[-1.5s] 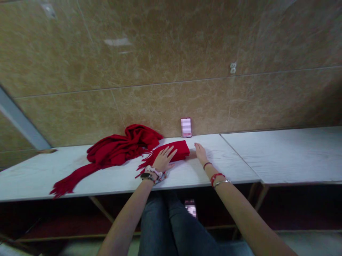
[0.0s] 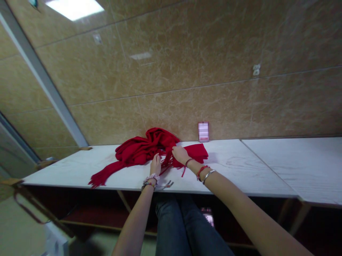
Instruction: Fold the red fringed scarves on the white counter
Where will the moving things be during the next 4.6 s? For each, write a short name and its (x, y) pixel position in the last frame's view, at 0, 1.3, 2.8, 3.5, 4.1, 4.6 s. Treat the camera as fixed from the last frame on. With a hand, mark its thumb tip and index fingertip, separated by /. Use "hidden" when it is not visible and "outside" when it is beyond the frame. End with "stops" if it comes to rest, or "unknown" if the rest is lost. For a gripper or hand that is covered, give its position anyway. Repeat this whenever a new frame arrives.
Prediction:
red fringed scarf: (185, 154) (197, 154) (183, 157) stops
left hand: (158, 156)/(160, 153) (197, 158)/(196, 151) (199, 158)/(201, 153) (200, 159)/(203, 156) (203, 161)/(206, 159) (200, 163)/(205, 158)
right hand: (174, 151)/(173, 153) (245, 147)/(243, 146) (229, 156)/(222, 153) (221, 167)/(221, 166) (219, 159)/(214, 156) (218, 160)/(212, 160)

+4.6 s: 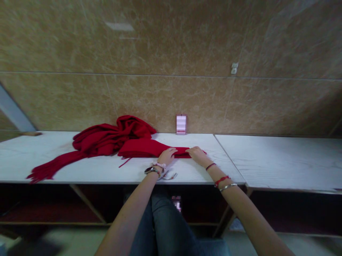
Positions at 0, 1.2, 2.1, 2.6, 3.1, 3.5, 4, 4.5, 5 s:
right hand: (190, 154)/(185, 154) (205, 158)/(201, 156) (202, 157)/(198, 160) (202, 151)/(197, 151) (212, 155)/(210, 157) (199, 156)/(195, 156) (215, 152)/(212, 154) (212, 151)/(211, 154) (202, 149)/(200, 151)

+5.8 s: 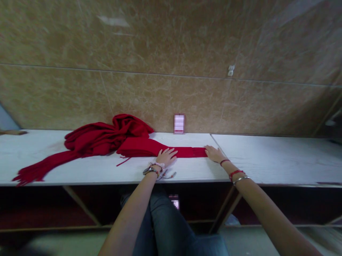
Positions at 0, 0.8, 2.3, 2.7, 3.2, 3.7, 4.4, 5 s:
left hand: (176, 157)/(178, 152) (176, 158)/(178, 153) (170, 157)/(174, 151) (175, 158)/(178, 153) (174, 158)/(177, 153) (172, 156)/(174, 151) (149, 144)/(149, 138) (123, 149)/(123, 144)
right hand: (206, 152)/(203, 149) (207, 153)/(204, 149) (192, 159)/(189, 161) (183, 153)/(181, 147) (194, 155)/(192, 150) (181, 154)/(180, 149) (177, 157)/(175, 152) (162, 155)/(162, 149)

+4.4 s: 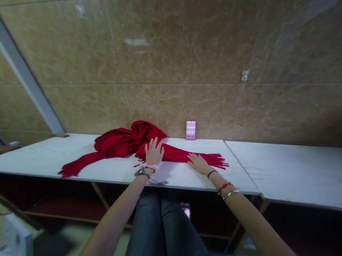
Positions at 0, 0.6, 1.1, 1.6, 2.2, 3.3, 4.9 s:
red fringed scarf: (174, 154) (168, 154) (183, 155) (190, 157) (182, 159) (179, 159) (178, 159)
left hand: (162, 147)/(162, 142) (140, 151)/(139, 147) (147, 150)/(147, 148) (149, 156)/(152, 151) (182, 157)/(183, 152) (198, 159)/(198, 154) (197, 160)/(198, 156)
right hand: (189, 162)/(187, 157) (174, 159)/(174, 153) (204, 160)/(202, 154) (226, 161)/(222, 155) (193, 159)/(190, 153) (209, 157)/(207, 151) unknown

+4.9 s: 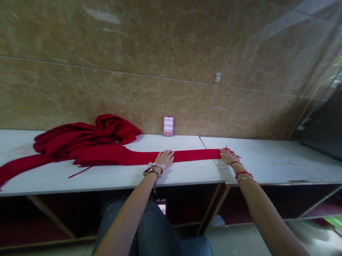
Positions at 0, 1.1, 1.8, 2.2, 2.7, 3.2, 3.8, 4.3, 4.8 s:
red fringed scarf: (154, 158) (158, 158) (158, 159) (163, 158) (168, 158) (174, 157) (182, 156) (179, 157) (172, 158)
left hand: (173, 157)/(174, 153) (141, 154)/(144, 147) (95, 150)/(91, 145) (88, 151)/(89, 146) unknown

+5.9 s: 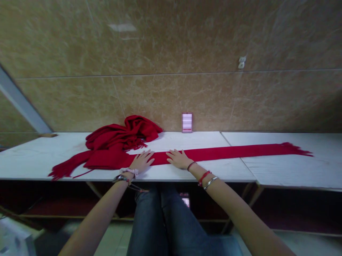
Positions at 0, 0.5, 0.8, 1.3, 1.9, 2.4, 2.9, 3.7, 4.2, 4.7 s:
left hand: (153, 160)/(154, 153) (150, 162)/(153, 154) (169, 157)/(173, 150) (199, 157)/(202, 151) (200, 157)/(203, 151) (178, 163)/(181, 156) (158, 163)/(164, 161) (156, 164)/(159, 165) (156, 166)/(157, 167) (132, 167)/(136, 164)
right hand: (167, 160)/(165, 153) (215, 154)/(210, 150) (217, 152)/(213, 148) (250, 150)/(245, 145) (269, 146)/(268, 142) (200, 160)/(196, 157) (187, 161)/(183, 161) (189, 162)/(189, 164) (187, 164)/(185, 165) (165, 166)/(162, 164)

